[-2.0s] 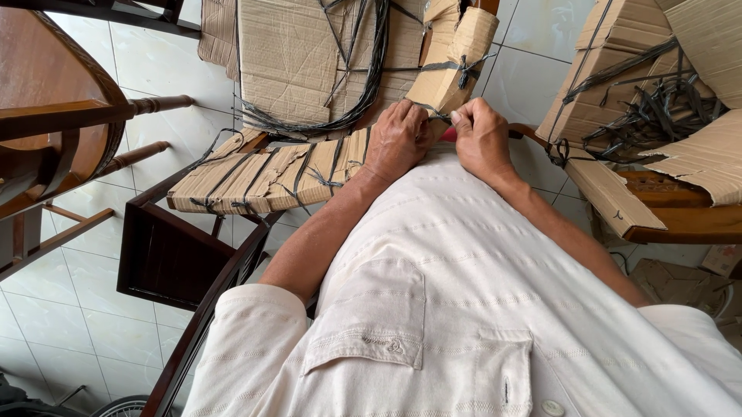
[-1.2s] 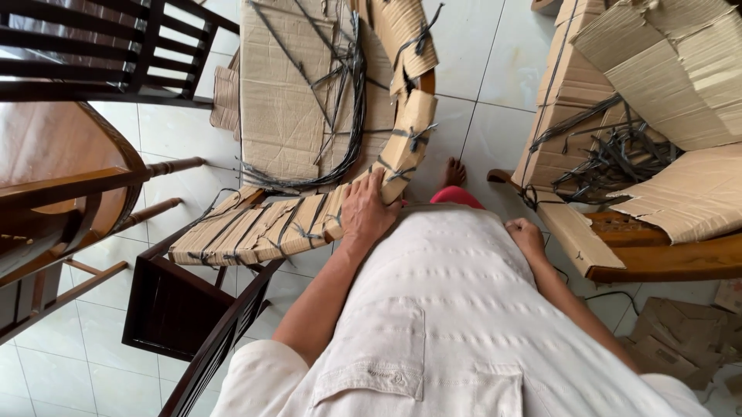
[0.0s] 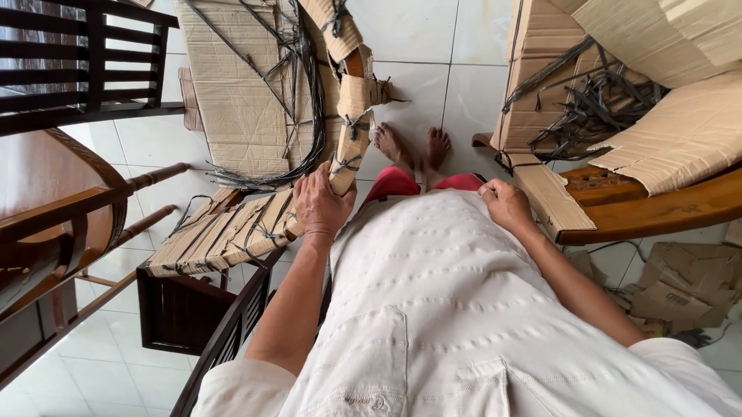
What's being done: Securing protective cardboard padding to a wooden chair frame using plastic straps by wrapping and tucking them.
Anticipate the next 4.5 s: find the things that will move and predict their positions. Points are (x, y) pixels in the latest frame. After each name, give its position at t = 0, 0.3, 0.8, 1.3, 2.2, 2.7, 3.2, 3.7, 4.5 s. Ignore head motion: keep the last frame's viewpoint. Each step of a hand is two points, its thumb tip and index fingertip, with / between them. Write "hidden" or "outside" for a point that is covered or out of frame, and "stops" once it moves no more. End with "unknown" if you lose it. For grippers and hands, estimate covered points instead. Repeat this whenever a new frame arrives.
left hand: (350, 183)/(328, 164) (354, 189)/(328, 167) (357, 187)/(326, 163) (357, 188)/(330, 166) (352, 193)/(323, 177) (350, 195)/(331, 179) (351, 198)/(334, 178) (346, 195)/(335, 177) (327, 60)/(321, 53)
right hand: (485, 192)/(482, 193) (474, 178)/(474, 179) (467, 137)/(465, 140) (470, 80)/(472, 81) outside outside outside outside outside

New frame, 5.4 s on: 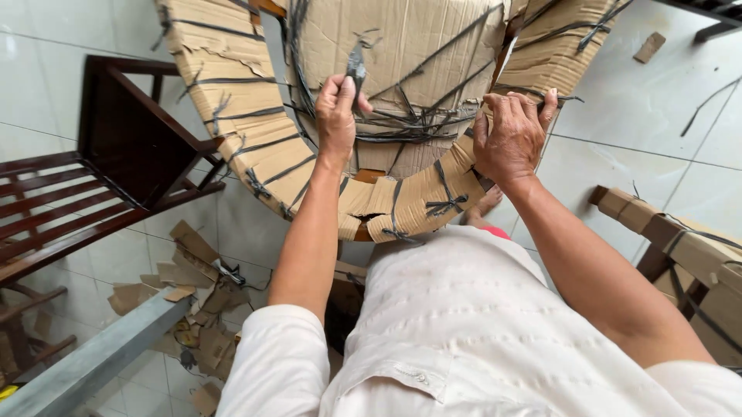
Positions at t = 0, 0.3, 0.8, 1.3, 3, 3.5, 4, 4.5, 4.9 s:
long dark grey plastic strap: (355, 70) (323, 106) (388, 161) (432, 186) (412, 181) (443, 198) (433, 213) (420, 221) (402, 219)
left hand: (349, 80)/(359, 84) (299, 78)/(310, 84) (279, 81)/(275, 103) (422, 145)/(409, 146) unknown
right hand: (481, 113)/(485, 102) (476, 127)/(471, 88) (488, 196)/(460, 215) (479, 234)/(495, 173) (531, 252)/(528, 272) (495, 263)/(495, 274) (468, 295)/(462, 300) (460, 318)/(455, 328) (451, 282)/(461, 260)

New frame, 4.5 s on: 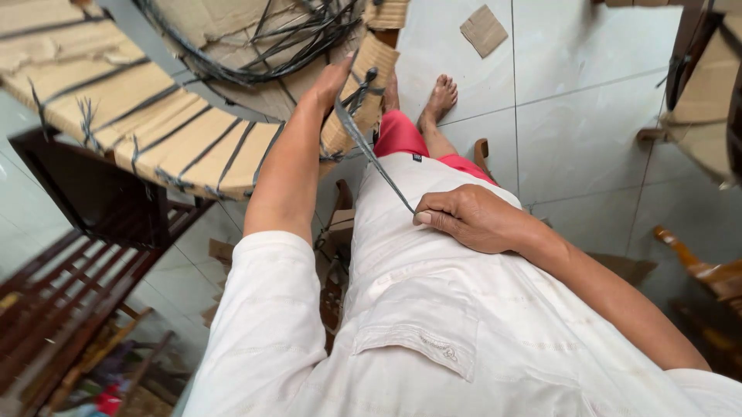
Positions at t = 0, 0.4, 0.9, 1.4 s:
long dark grey plastic strap: (354, 130) (345, 138) (319, 142) (341, 129)
left hand: (355, 52)/(357, 77) (368, 53)/(357, 71) (355, 62)/(352, 69) (324, 38)/(324, 45)
right hand: (419, 217)/(425, 230) (423, 180)/(427, 150) (377, 125)/(389, 95) (381, 134)/(380, 148)

